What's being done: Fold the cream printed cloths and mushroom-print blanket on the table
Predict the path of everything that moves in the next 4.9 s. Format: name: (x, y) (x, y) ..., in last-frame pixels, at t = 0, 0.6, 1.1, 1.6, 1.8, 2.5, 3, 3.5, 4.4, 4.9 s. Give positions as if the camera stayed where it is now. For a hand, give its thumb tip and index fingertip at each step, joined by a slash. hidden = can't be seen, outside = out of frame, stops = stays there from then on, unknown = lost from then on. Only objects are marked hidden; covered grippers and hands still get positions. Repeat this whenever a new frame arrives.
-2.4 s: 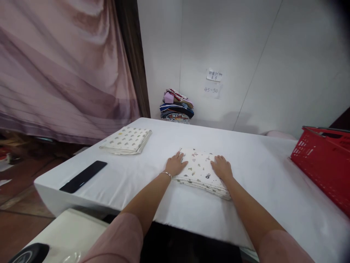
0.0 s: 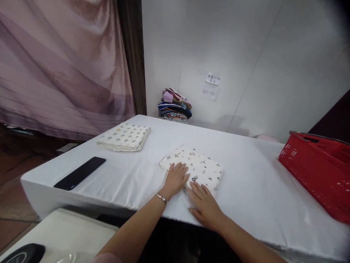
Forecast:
folded cream cloth with small prints: (194, 170) (193, 170) (193, 170) (199, 175) (200, 175) (200, 175) (203, 174) stops
left hand: (188, 175)/(190, 169) (188, 175)/(189, 170) (174, 168)/(165, 159) (180, 165)/(175, 154) (182, 162)/(176, 153) (190, 172)/(188, 164) stops
right hand: (192, 210)/(187, 191) (198, 171)/(200, 163) (203, 165)/(204, 159) (215, 169)/(219, 165) (219, 172)/(222, 169) (201, 175)/(201, 167) (188, 183)/(188, 171) (188, 200)/(189, 182) (193, 205)/(186, 189) (188, 212)/(180, 200)

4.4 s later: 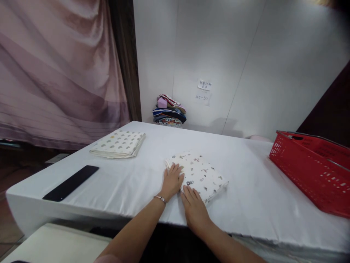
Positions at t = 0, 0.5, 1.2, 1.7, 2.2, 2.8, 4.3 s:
folded cream cloth with small prints: (197, 175) (197, 176) (198, 175) (198, 174) (194, 179) (194, 177) (196, 165)
left hand: (182, 174)/(182, 167) (183, 174)/(182, 167) (177, 170)/(176, 165) (176, 166)/(176, 161) (176, 166)/(175, 161) (176, 166)/(176, 162) (178, 172)/(179, 167)
right hand: (188, 208)/(181, 192) (183, 215)/(175, 203) (177, 203)/(179, 182) (182, 195)/(181, 180) (202, 172)/(204, 165) (209, 172)/(211, 166) (214, 179)/(210, 177)

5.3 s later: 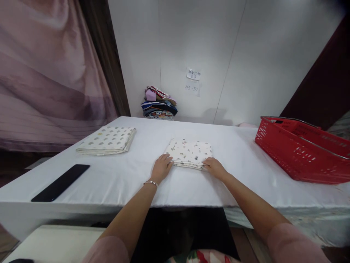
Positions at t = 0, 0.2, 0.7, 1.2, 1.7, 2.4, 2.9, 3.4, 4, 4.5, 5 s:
right hand: (205, 165)/(201, 165) (206, 164)/(203, 166) (206, 166)/(203, 166) (205, 164)/(204, 167) (206, 167)/(203, 166) (205, 168)/(203, 167) (206, 167)/(204, 168) (206, 168)/(203, 167) (201, 168)/(200, 166) (196, 167)/(196, 166) (194, 167)/(193, 168)

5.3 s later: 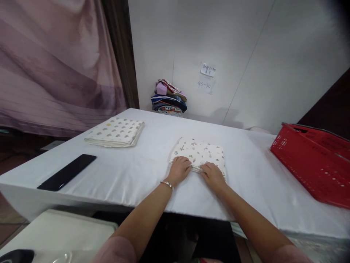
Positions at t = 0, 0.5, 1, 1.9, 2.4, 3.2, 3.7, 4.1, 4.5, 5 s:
left hand: (191, 167)/(192, 166) (189, 165)/(188, 162) (188, 163)/(187, 164) (185, 160)/(184, 165) (185, 161)/(184, 162) (185, 161)/(184, 162) (185, 161)/(184, 163) (184, 161)/(184, 163) (185, 161)/(184, 163) (186, 159)/(186, 160)
right hand: (202, 171)/(200, 168) (216, 177)/(214, 173) (217, 176)/(215, 172) (220, 167)/(219, 165) (220, 169)/(220, 167) (221, 169)/(220, 168) (216, 168)/(214, 166) (212, 172)/(210, 165) (210, 165)/(208, 159) (203, 170)/(203, 161)

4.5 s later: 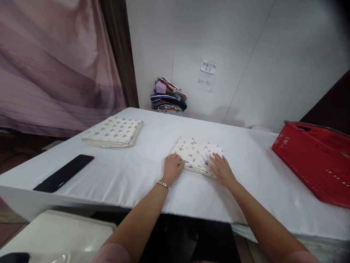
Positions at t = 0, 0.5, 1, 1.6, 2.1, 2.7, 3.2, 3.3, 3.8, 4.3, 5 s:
folded cream cloth with small prints: (197, 155) (198, 156) (199, 156) (195, 157) (190, 157) stops
left hand: (184, 161)/(183, 163) (185, 159)/(185, 161) (180, 160)/(181, 163) (174, 159)/(170, 152) (175, 166)/(174, 160) (184, 170)/(185, 168) stops
right hand: (209, 166)/(208, 160) (202, 171)/(203, 162) (210, 177)/(209, 166) (213, 163)/(215, 154) (214, 167)/(212, 162) (205, 170)/(200, 167) (206, 170)/(202, 170) (212, 168)/(208, 167) (222, 164)/(221, 169) (217, 165)/(219, 168) (221, 165)/(221, 168)

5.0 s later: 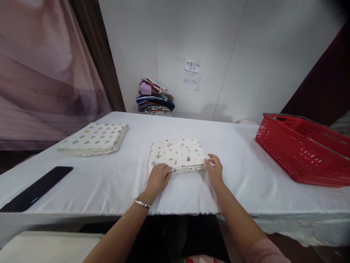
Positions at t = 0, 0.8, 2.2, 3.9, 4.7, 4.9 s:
left hand: (170, 171)/(173, 170) (170, 172)/(173, 170) (169, 176)/(173, 174) (159, 157)/(154, 153) (161, 149)/(156, 151) (160, 153)/(154, 149)
right hand: (206, 160)/(207, 164) (205, 164)/(204, 162) (182, 174)/(178, 163) (187, 147)/(191, 142) stops

